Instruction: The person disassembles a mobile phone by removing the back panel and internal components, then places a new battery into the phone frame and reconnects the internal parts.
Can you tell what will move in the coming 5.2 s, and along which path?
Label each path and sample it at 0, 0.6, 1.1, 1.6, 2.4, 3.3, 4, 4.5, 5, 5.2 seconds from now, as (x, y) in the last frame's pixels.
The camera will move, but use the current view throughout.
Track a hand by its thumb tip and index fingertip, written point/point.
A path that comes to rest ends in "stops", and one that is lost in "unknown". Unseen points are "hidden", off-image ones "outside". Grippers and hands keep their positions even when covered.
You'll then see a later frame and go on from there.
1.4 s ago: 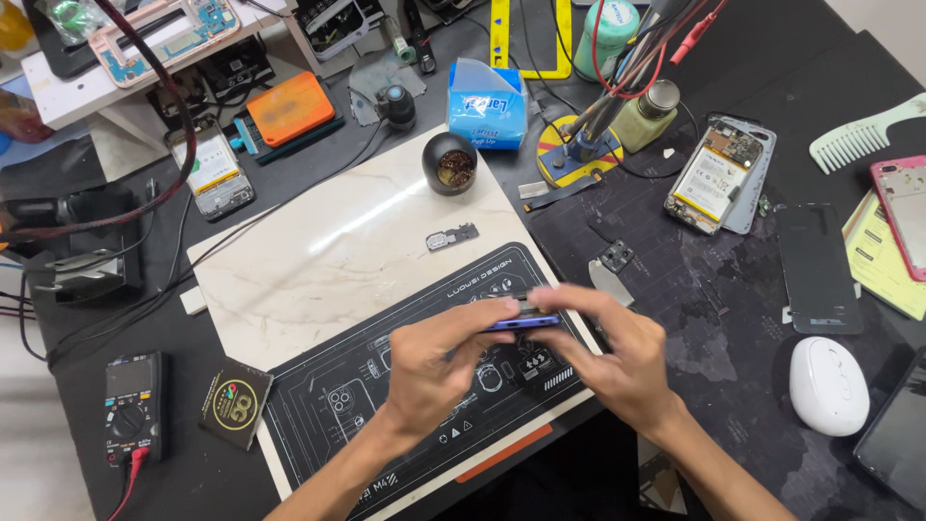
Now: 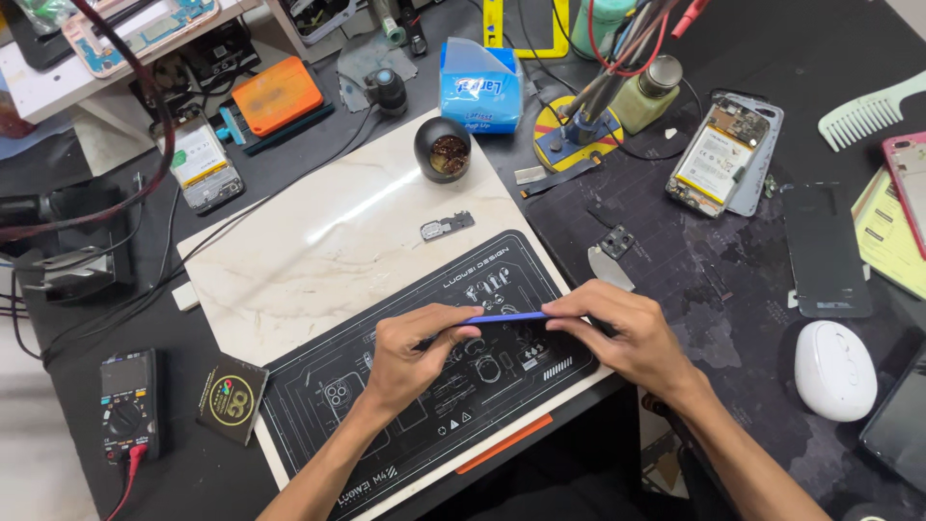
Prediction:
blue opened smartphone: (499, 318) (508, 315) (501, 312) (537, 321) (522, 325) (494, 323) (513, 318) (561, 317) stops
left hand: (472, 329)/(481, 312) (468, 328)/(478, 312) (460, 329)/(463, 313) (523, 357)/(520, 299) (490, 333)/(502, 313) (474, 334)/(482, 318) (484, 329)/(495, 313) (568, 332)/(565, 307) (551, 336)/(553, 312) (551, 338)/(553, 315)
right hand: (557, 327)/(550, 304) (575, 324)/(574, 310) (579, 312)/(576, 295) (578, 334)/(577, 311) (555, 352)/(561, 303) (530, 339)/(529, 317) (543, 333)/(541, 314) (580, 330)/(583, 309) (592, 332)/(604, 323) (588, 335)/(598, 324)

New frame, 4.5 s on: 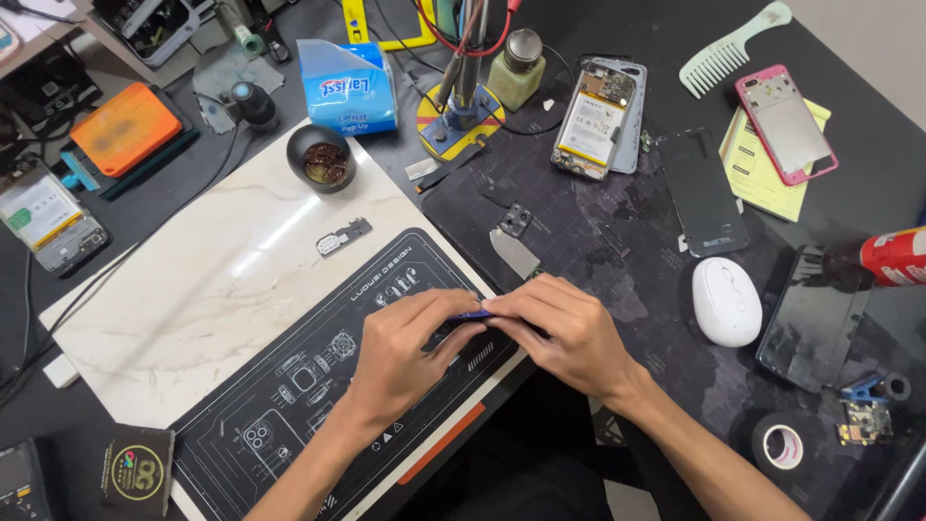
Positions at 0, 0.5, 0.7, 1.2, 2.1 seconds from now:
blue opened smartphone: (473, 314) (477, 313) (476, 313) (478, 307) (481, 262)
left hand: (483, 328)/(474, 304) (466, 336)/(463, 312) (467, 338)/(463, 314) (454, 325)/(459, 310) (459, 282)/(401, 216)
right hand: (495, 323)/(493, 302) (508, 322)/(515, 312) (504, 326)/(510, 314) (515, 313)/(513, 294) (550, 297)/(556, 287)

